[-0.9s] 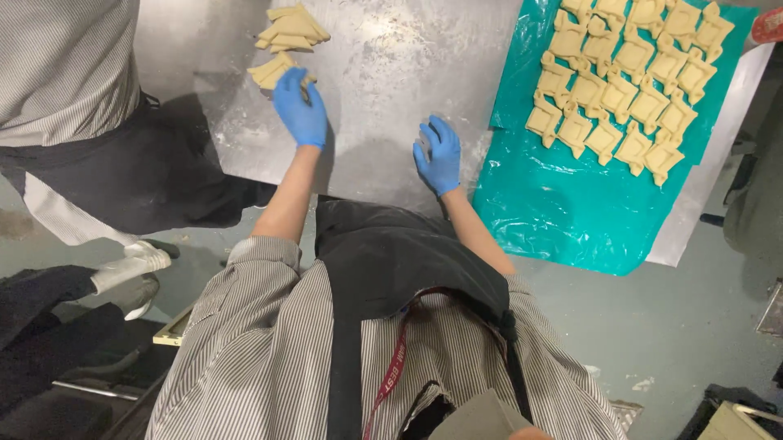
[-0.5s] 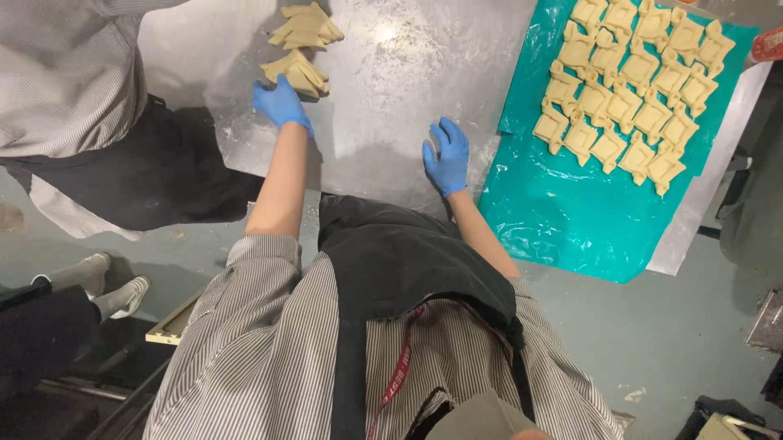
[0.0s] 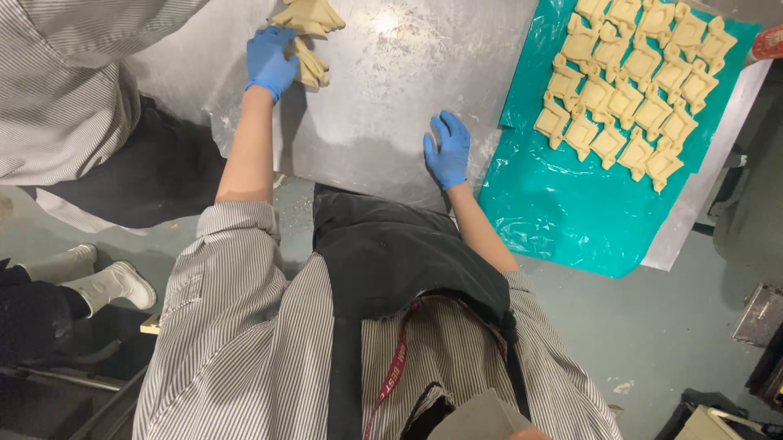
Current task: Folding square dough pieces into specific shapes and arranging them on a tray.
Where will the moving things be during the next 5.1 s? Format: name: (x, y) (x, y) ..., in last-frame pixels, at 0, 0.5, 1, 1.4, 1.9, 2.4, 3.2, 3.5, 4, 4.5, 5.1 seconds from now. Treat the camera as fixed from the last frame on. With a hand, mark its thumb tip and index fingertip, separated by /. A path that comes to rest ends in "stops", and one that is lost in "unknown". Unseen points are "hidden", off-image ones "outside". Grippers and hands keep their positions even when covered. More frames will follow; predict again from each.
folded pale yellow dough piece: (295, 51) (293, 51) (405, 101) (410, 109) (415, 111) (422, 113) (421, 119) (423, 119) (422, 121) (426, 122) (427, 116)
left hand: (294, 55)/(293, 30) (293, 66)/(291, 49) (401, 113)/(400, 103) (410, 117)/(408, 103) (405, 106)/(407, 98) (401, 105)/(403, 97) (415, 105)/(411, 99) (418, 107)/(418, 97) (406, 121)/(412, 117) (413, 140)/(421, 131) (419, 130)/(417, 123)
right hand: (426, 137)/(434, 119) (427, 134)/(433, 115) (403, 116)/(411, 108) (418, 112)/(414, 111) (435, 109)/(429, 108) (432, 114)/(441, 106) (433, 105)/(440, 98) (431, 109)/(437, 99) (429, 131)/(428, 124) (429, 145)/(423, 134) (428, 123)/(435, 123)

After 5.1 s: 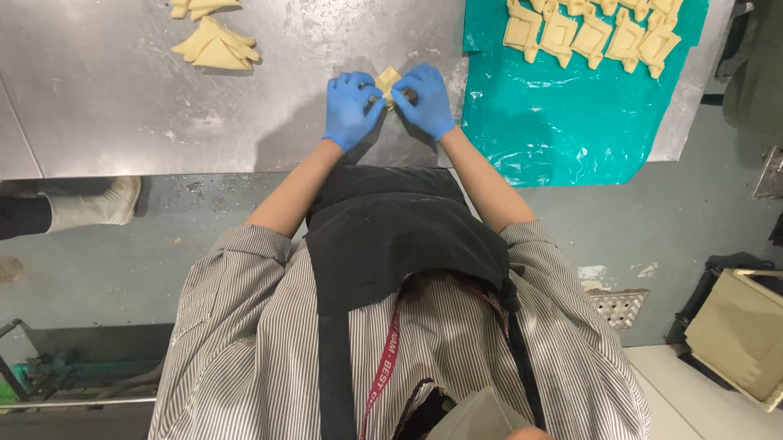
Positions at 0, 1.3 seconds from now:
left hand: (384, 104)/(379, 96) (394, 119)/(389, 116)
right hand: (392, 93)/(399, 90) (395, 77)/(400, 70)

